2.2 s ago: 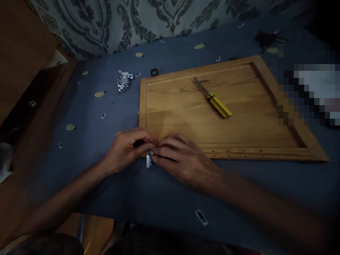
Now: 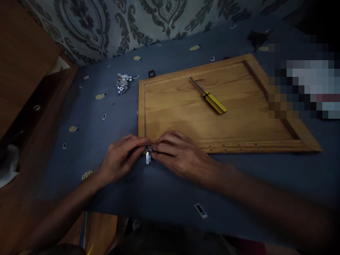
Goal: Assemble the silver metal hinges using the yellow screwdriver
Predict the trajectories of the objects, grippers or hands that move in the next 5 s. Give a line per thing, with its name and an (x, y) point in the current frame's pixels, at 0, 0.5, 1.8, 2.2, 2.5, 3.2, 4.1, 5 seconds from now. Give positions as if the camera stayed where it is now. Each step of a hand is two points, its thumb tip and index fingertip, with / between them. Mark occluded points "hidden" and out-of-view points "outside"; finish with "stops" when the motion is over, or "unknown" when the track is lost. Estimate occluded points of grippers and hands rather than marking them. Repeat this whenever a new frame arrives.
left hand: (147, 147)/(154, 143) (147, 146)/(150, 144) (145, 150)/(147, 144) (144, 147)/(143, 148) (148, 146)/(143, 149) (150, 142)/(144, 147) (148, 155)/(148, 140) (153, 166)/(149, 147)

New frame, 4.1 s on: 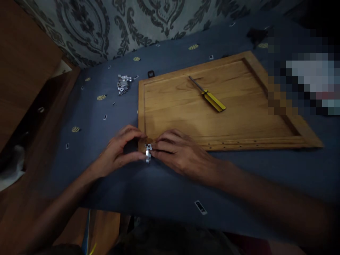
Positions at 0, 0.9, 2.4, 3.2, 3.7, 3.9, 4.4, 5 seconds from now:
yellow and black screwdriver: (208, 96) (208, 96) (211, 97) (142, 104) (145, 125) (143, 127) (142, 129) (128, 130)
left hand: (147, 153)/(148, 139) (154, 164)/(149, 146) (152, 162)/(150, 146) (154, 165)/(150, 147) stops
right hand: (153, 155)/(151, 157) (153, 156)/(150, 156) (210, 106)/(207, 91) (156, 99)/(155, 88) (157, 112)/(156, 107) (155, 115)/(158, 118) (152, 117)/(155, 117) (120, 137)/(129, 133)

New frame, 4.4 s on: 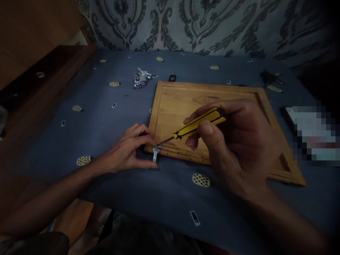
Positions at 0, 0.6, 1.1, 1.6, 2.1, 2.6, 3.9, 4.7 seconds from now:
yellow and black screwdriver: (191, 127) (168, 125) (187, 125) (187, 126) (187, 126) (189, 126) (197, 125) (192, 127)
right hand: (196, 119)/(197, 120) (151, 129)/(157, 128) (167, 134)/(173, 133) (170, 132)/(173, 133) (167, 134)/(172, 136) (166, 133)/(171, 138) (173, 131)/(177, 136) (175, 131)/(176, 139)

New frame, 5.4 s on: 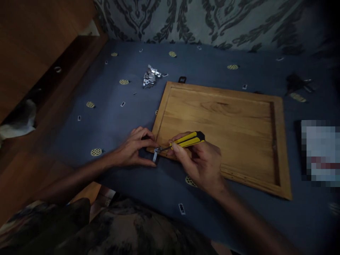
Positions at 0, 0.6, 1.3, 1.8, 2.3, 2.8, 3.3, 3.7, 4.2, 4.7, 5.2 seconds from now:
yellow and black screwdriver: (183, 142) (180, 145) (188, 143) (186, 143) (184, 144) (173, 136) (172, 138) (171, 138) (180, 137) (177, 137) (171, 139)
right hand: (171, 143)/(171, 146) (170, 146)/(169, 148) (176, 141)/(176, 140) (174, 142)/(173, 141) (172, 143)/(171, 145) (156, 140)/(163, 135) (155, 143)/(164, 138) (157, 143)/(160, 135) (164, 139)/(169, 139) (162, 140)/(167, 140) (154, 147)/(164, 148)

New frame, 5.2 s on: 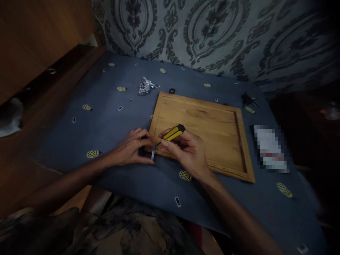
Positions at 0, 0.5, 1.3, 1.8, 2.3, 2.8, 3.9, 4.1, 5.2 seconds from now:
right hand: (157, 141)/(163, 144) (161, 137)/(166, 139) (158, 141)/(163, 141) (157, 141)/(163, 141) (161, 138)/(168, 140) (158, 141)/(158, 134) (159, 139)/(164, 138) (158, 139)/(163, 138) (161, 140)/(161, 134)

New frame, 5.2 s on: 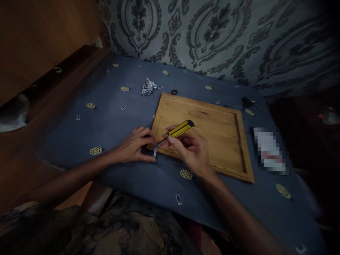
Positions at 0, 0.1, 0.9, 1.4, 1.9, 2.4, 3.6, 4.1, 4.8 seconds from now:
right hand: (166, 137)/(164, 132) (167, 135)/(168, 133) (163, 138)/(163, 134) (160, 142)/(166, 140) (167, 136)/(167, 134) (166, 136)/(165, 137) (166, 137)/(172, 140) (161, 141)/(167, 142) (159, 142)/(163, 138)

